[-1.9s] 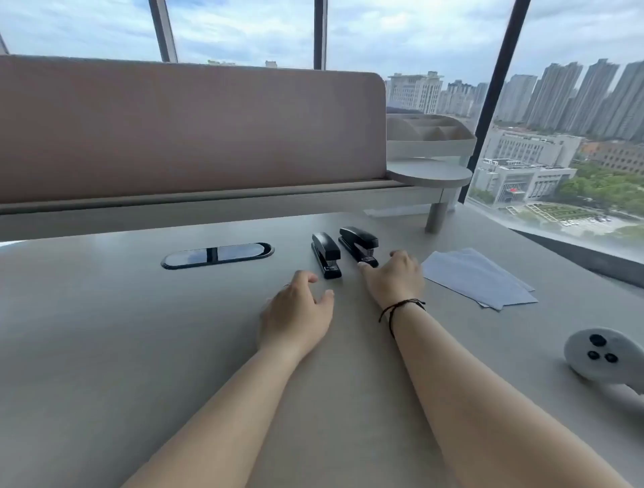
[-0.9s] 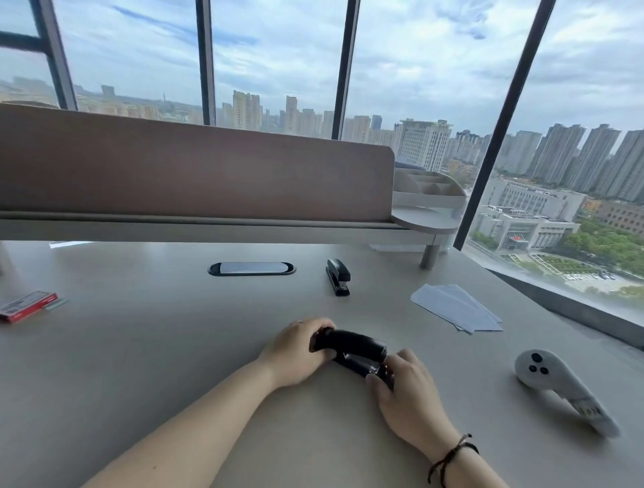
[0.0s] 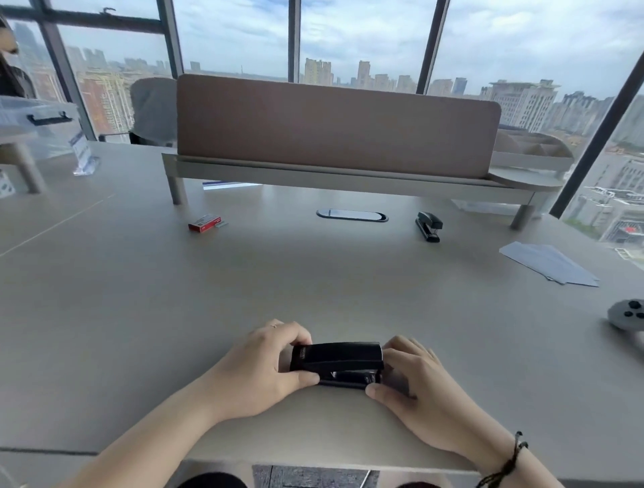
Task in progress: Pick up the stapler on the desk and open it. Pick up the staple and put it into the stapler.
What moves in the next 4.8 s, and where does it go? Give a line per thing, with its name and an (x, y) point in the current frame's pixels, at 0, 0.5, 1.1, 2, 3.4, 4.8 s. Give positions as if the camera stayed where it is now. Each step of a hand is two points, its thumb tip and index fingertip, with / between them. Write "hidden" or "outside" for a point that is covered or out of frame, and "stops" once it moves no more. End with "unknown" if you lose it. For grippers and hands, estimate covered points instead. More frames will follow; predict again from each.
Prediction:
black stapler: (338, 363) (356, 370) (348, 363) (302, 373) hidden (302, 382)
silver strip of staples: (221, 224) (221, 224) (221, 224) (221, 224) (221, 224) (335, 287)
left hand: (319, 378)/(311, 356) (377, 380)/(368, 360) (372, 356)/(368, 338) (244, 380)/(244, 359) (208, 234)/(212, 237) (292, 275)/(289, 268)
right hand: (367, 390)/(374, 392) (376, 398)/(390, 398) (376, 397)/(374, 381) (374, 396)/(375, 384) (217, 230)/(235, 223) (339, 282)/(329, 291)

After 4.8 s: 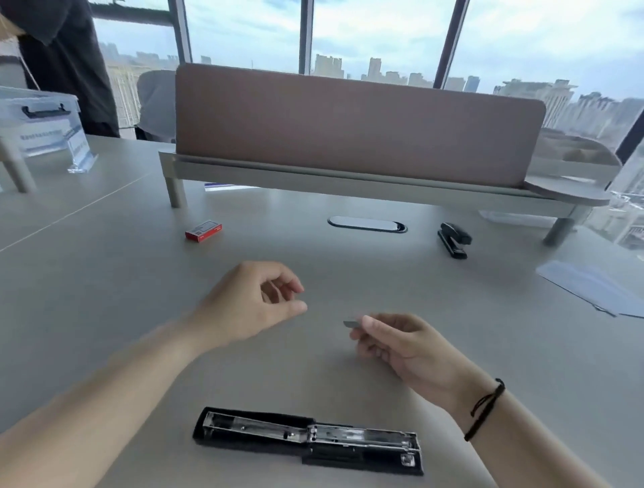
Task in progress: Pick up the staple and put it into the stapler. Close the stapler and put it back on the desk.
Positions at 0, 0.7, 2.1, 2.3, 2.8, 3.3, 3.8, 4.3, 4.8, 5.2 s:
black stapler: (309, 440) (309, 440) (325, 436) (324, 436) (323, 440) (319, 436) (316, 436) (344, 425) (360, 426) (363, 431)
silver strip of staples: (353, 324) (416, 379) (374, 438) (375, 439) (390, 440) (399, 442) (395, 443) (399, 447) hidden hidden
left hand: (302, 308)/(298, 299) (414, 389)/(409, 378) (375, 450)/(376, 431) (375, 454)/(374, 428) (370, 469)/(391, 445) (359, 466)/(392, 415) (283, 471)/(291, 440) (357, 448)/(378, 355) (379, 468)/(385, 425) (379, 464)/(378, 428)
right hand: (360, 320)/(346, 329) (441, 375)/(387, 381) (384, 452)/(386, 436) (384, 458)/(386, 437) (385, 465)/(386, 442) (385, 465)/(386, 443) (379, 468)/(397, 458) (379, 468)/(396, 460) (381, 467)/(389, 448) (410, 470)/(406, 431)

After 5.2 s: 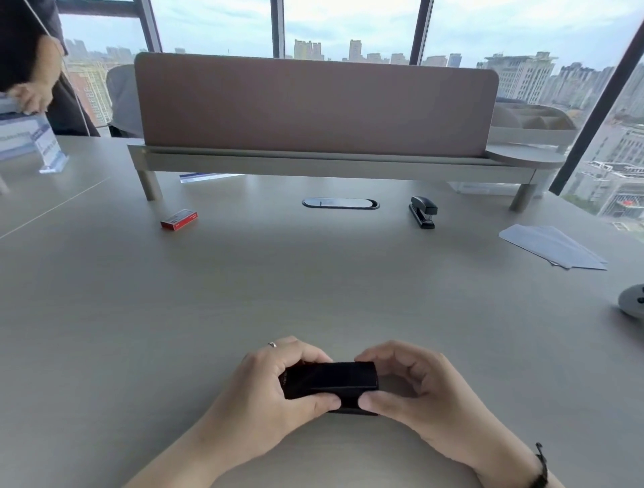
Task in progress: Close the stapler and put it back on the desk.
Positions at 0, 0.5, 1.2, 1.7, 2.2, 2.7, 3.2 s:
black stapler: (330, 383) (331, 386) (333, 382) (338, 382) (351, 351) (399, 270) (410, 222)
left hand: (335, 401)/(334, 371) (335, 403)/(336, 378) (304, 371)/(303, 349) (338, 426)/(334, 331) (352, 396)/(345, 306) (399, 298)/(388, 246) (408, 237)/(406, 228)
right hand: (361, 402)/(357, 371) (365, 400)/(356, 373) (347, 453)/(357, 391) (348, 443)/(349, 368) (358, 397)/(354, 334) (406, 297)/(405, 268) (416, 240)/(422, 228)

